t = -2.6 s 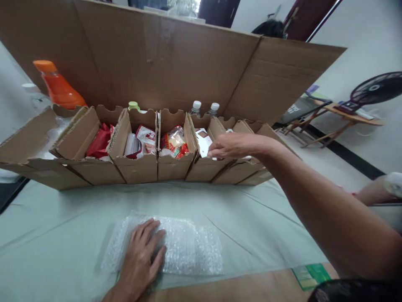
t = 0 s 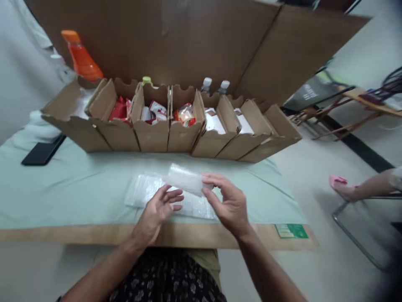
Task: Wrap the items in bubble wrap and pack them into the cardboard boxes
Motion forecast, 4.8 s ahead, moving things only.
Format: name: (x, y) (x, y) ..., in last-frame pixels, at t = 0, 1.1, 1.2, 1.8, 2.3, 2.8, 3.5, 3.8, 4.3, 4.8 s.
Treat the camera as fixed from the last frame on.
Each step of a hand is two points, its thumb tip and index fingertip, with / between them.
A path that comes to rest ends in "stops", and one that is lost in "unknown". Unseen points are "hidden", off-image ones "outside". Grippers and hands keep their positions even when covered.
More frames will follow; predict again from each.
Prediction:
bubble wrap sheet: (187, 180) (173, 256) (175, 251) (176, 193) (176, 193) (176, 193) (176, 193) (176, 193) (176, 193) hidden
bubble wrap sheet: hidden hidden hidden hidden hidden (186, 105) (181, 206) (182, 215) (201, 249) (180, 201)
left hand: (171, 201)/(173, 187) (154, 250)/(167, 247) (156, 242)/(165, 240) (158, 191)/(160, 178) (170, 197)/(175, 189) (169, 197)/(174, 188) (178, 209)/(174, 204) (165, 215)/(169, 208) (157, 260)/(173, 228) (137, 190)/(143, 184)
right hand: (205, 188)/(200, 183) (192, 232)/(187, 220) (194, 229)/(190, 218) (214, 182)/(215, 174) (189, 122)/(182, 123) (195, 103)/(193, 105) (192, 207)/(190, 193) (194, 216)/(190, 211) (235, 251)/(228, 251) (225, 200)/(223, 198)

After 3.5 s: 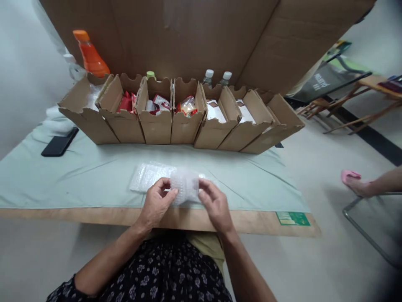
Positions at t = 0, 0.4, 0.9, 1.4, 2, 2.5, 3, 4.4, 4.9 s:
bubble wrap sheet: (185, 188) (186, 195) (203, 221) (184, 183) (177, 172) (177, 172) (177, 172) hidden hidden
bubble wrap sheet: (150, 106) (150, 106) (150, 106) (150, 106) (150, 106) (150, 74) (170, 185) (176, 174) (176, 174)
left hand: (182, 189)/(178, 186) (170, 193)/(174, 189) (164, 230)/(178, 207) (145, 174)/(150, 168) (169, 186)/(174, 172) (170, 184)/(173, 169) unknown
right hand: (195, 187)/(193, 176) (197, 194)/(193, 191) (232, 217)/(227, 220) (226, 180)/(224, 180) (171, 97)/(167, 95) (160, 78)/(158, 75) (190, 199)/(180, 200) (214, 170)/(224, 156) (133, 104)/(131, 110)

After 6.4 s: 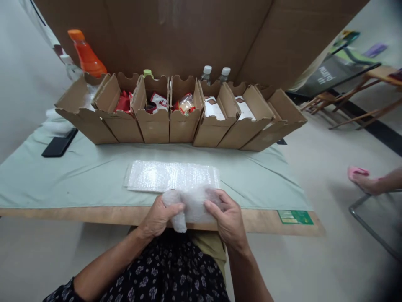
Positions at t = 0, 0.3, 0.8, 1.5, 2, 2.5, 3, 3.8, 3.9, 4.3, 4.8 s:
stack of bubble wrap sheets: (172, 176) (172, 176) (172, 176) (172, 176) (172, 176) (172, 176) (172, 176) (180, 183) (181, 183) (150, 151) hidden
bubble wrap sheet: (190, 206) (197, 206) (183, 167) (176, 175) (176, 171) (176, 171) hidden hidden hidden hidden hidden
short bubble wrap sheet: (90, 96) (90, 96) (90, 96) (90, 96) (92, 94) (139, 133) (187, 172) (180, 173) (182, 174) (150, 140) hidden
left hand: (183, 204)/(181, 197) (152, 188)/(174, 185) (152, 164)/(150, 156) (169, 182)/(171, 167) (95, 90)/(95, 94) unknown
right hand: (206, 199)/(208, 187) (220, 204)/(217, 198) (216, 163)/(217, 163) (185, 181)/(183, 169) (187, 180)/(184, 168) (187, 180)/(185, 168) (231, 184)/(227, 177) (186, 189)/(181, 184) (190, 189)/(187, 184) (202, 184)/(203, 178) (197, 182)/(199, 176)

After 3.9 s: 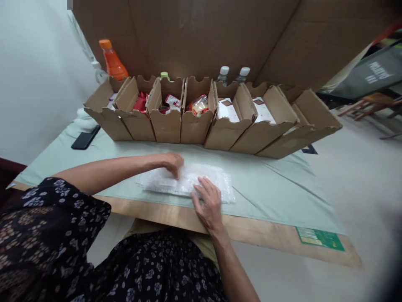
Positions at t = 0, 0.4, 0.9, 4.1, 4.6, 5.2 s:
stack of bubble wrap sheets: (187, 185) (163, 150) hidden hidden hidden hidden
short bubble wrap sheet: (188, 175) (161, 139) hidden hidden hidden hidden
cardboard box with red snack packets: (306, 123) (306, 123) (306, 123) (306, 123) (236, 178) (225, 158)
left hand: (176, 179)/(177, 174) (135, 168)/(131, 164) unknown
right hand: (195, 191)/(192, 186) (208, 188)/(210, 181) (204, 185)/(206, 179) unknown

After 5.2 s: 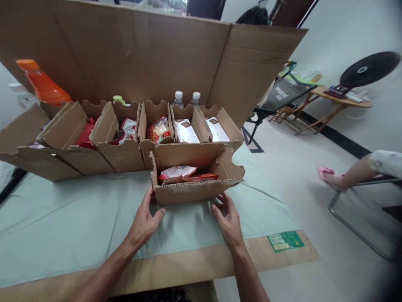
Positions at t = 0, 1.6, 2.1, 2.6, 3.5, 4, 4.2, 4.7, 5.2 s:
short bubble wrap sheet: hidden outside outside (22, 231) (119, 238) (154, 233) (159, 231) (159, 231) (156, 229)
cardboard box with red snack packets: (193, 176) (202, 168) stops
left hand: (165, 206)/(160, 186) outside outside (59, 223)/(59, 221) (77, 286)/(86, 288) (114, 256)/(128, 245) (135, 229)/(141, 207) (161, 203)/(156, 178) (146, 242)/(156, 232)

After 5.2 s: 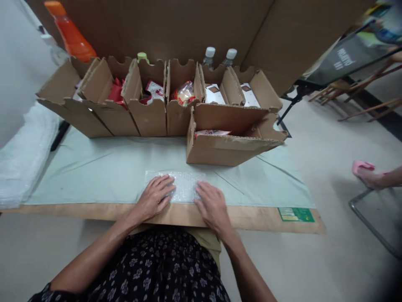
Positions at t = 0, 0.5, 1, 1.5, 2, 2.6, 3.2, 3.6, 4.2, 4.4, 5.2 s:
short bubble wrap sheet: (177, 186) (173, 186) (159, 187) (154, 187) (154, 182) (153, 184) (155, 185) (156, 180) (176, 206) (189, 203) (243, 131)
left hand: (168, 194)/(177, 188) (155, 206)/(160, 193) (143, 173)/(157, 165) (145, 221)/(152, 212) (140, 200)/(143, 188) (141, 201)/(146, 196) (145, 194)/(150, 189) (138, 192)/(140, 186) (177, 212)/(180, 209) (186, 212)/(190, 209) (186, 176)/(190, 174)
right hand: (195, 199)/(191, 188) (204, 198)/(194, 197) (166, 227)/(161, 216) (163, 215)/(156, 213) (163, 197)/(162, 181) (159, 195)/(154, 193) (163, 194)/(157, 190) (163, 184)/(158, 180) (183, 206)/(181, 202) (202, 200)/(202, 200) (249, 125)/(252, 131)

